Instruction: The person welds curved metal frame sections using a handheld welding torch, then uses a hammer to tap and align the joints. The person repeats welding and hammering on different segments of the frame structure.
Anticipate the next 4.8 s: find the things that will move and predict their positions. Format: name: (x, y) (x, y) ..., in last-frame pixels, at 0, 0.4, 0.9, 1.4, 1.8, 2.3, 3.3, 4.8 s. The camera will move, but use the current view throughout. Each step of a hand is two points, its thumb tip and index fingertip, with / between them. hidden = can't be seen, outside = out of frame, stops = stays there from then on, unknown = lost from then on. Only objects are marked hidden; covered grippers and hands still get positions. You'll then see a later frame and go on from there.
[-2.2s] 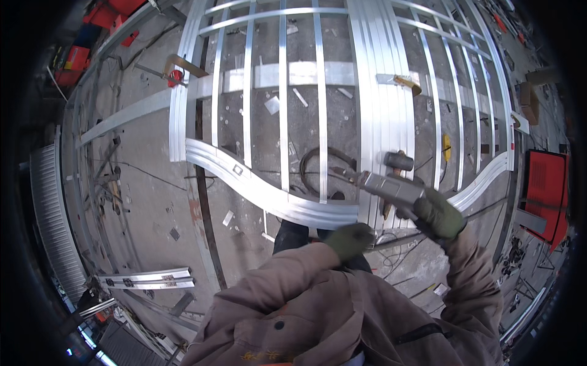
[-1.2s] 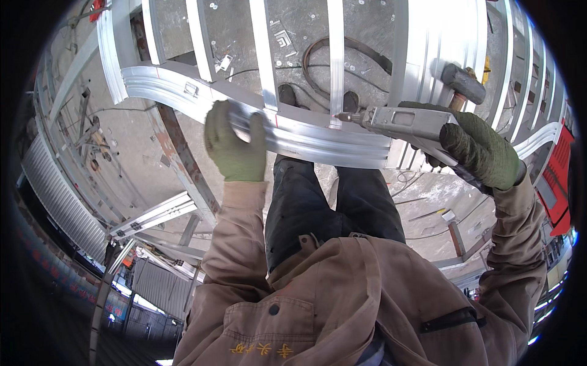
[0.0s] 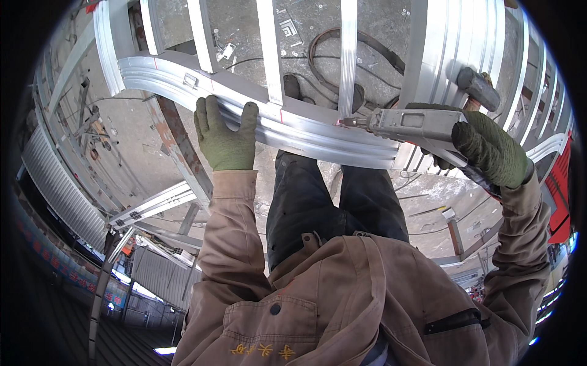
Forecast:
gray handheld welding torch: (422, 125) (420, 126) (424, 131) (430, 133) (441, 130) (421, 129) (428, 135) (307, 91)
left hand: (253, 108)/(211, 101) (253, 108)/(210, 98) (253, 108)/(211, 98) (252, 109)/(210, 99) (252, 108)/(210, 98) (253, 109)/(211, 99) (254, 110)/(212, 99) (270, 100)/(290, 101)
right hand: (451, 136)/(436, 128) (447, 133)/(433, 131) (454, 136)/(434, 127) (458, 140)/(441, 131) (467, 166)/(459, 122) (460, 152)/(447, 131) (456, 150)/(434, 127) (318, 146)/(333, 97)

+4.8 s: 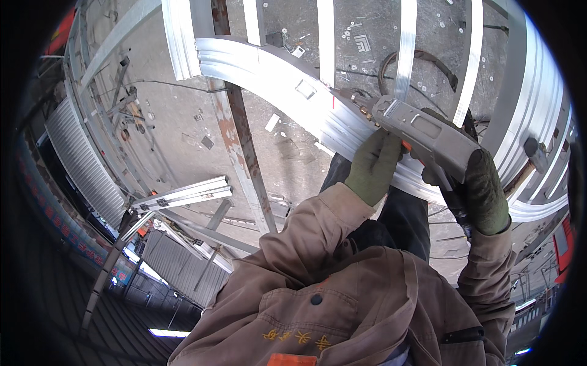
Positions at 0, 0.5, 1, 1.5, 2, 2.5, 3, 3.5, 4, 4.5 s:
gray handheld welding torch: (427, 135) (419, 132) (418, 134) (417, 136) (424, 142) (420, 139) (415, 136) (416, 138) (415, 137) (427, 143)
right hand: (431, 189)/(443, 145) (428, 188)/(435, 136) (446, 160)/(426, 131) (448, 163)/(427, 126) (467, 169)/(433, 135) (450, 165)/(434, 137) (441, 163)/(428, 131) (449, 163)/(432, 134) (459, 164)/(425, 128) (456, 163)/(431, 131)

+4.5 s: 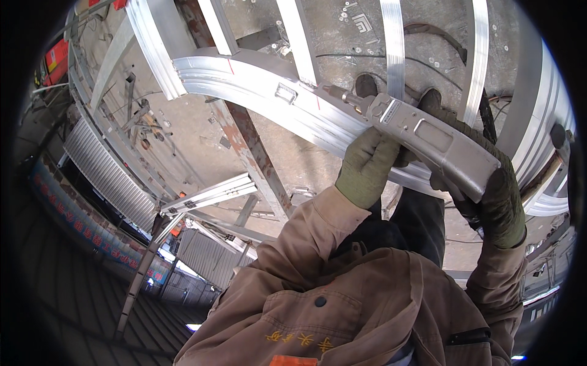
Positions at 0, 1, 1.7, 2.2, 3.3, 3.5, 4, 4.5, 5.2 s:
gray handheld welding torch: (433, 143) (417, 140) (415, 141) (429, 156) (412, 160) stops
left hand: (392, 136)/(406, 135) (379, 135)/(399, 132) (377, 139)/(398, 137) (394, 143)/(404, 146) (376, 143)/(396, 140) (375, 142)/(396, 137) (372, 139)/(396, 136) stops
right hand: (463, 179)/(435, 128) (449, 184)/(429, 128) (451, 193)/(436, 135) (467, 204)/(460, 150) (465, 209)/(430, 144) (463, 211)/(430, 146) (448, 218)/(432, 148) (456, 199)/(421, 144) (451, 206)/(444, 143)

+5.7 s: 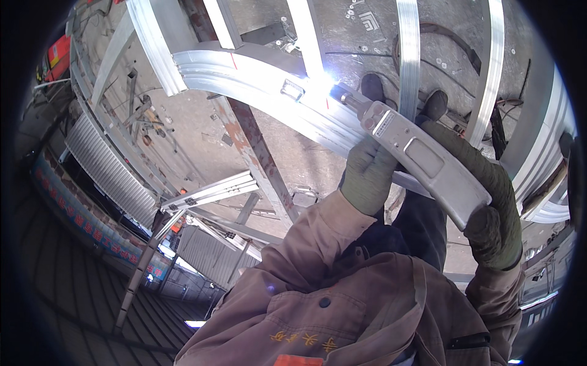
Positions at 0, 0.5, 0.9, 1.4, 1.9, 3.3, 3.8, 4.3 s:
gray handheld welding torch: (423, 159) (442, 173) (435, 166) (431, 165) (428, 164) (425, 163) (436, 172) (427, 161)
left hand: (389, 140)/(408, 146) (406, 152)/(414, 159) (396, 145)/(410, 151) (388, 145)/(407, 143) (391, 140)/(412, 141) (388, 142)/(409, 141) (399, 153)/(408, 152) (391, 145)/(405, 146)
right hand: (470, 229)/(447, 151) (503, 223)/(461, 156) (502, 210)/(457, 152) (497, 213)/(460, 158) (493, 216)/(451, 149) (486, 215)/(436, 150) (488, 225)/(458, 157) (490, 213)/(459, 148)

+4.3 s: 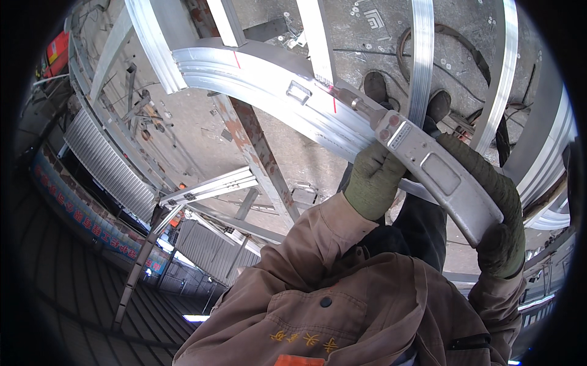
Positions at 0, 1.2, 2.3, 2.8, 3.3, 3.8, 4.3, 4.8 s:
gray handheld welding torch: (436, 170) (439, 173) (432, 168) (446, 179) (437, 168) stops
left hand: (398, 151)/(412, 152) (401, 152)/(414, 153) (393, 147)/(410, 151) (410, 158)/(419, 161) (398, 150)/(412, 150) stops

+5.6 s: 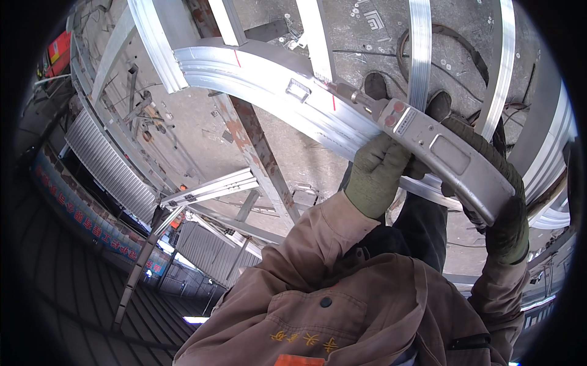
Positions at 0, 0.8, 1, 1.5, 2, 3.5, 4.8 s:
gray handheld welding torch: (444, 156) (441, 157) (439, 158) (450, 168) (443, 158) (437, 160) (463, 148)
left hand: (401, 141)/(419, 145) (402, 140)/(417, 151) (399, 141)/(415, 153) (412, 151)/(421, 155) (403, 146)/(418, 145) (398, 144)/(412, 153) (236, 87)/(270, 78)
right hand: (471, 220)/(487, 178) (478, 204)/(481, 164) (479, 204)/(475, 160) (477, 215)/(484, 162) (490, 200)/(483, 180) (492, 203)/(479, 176) (478, 192)/(477, 146)

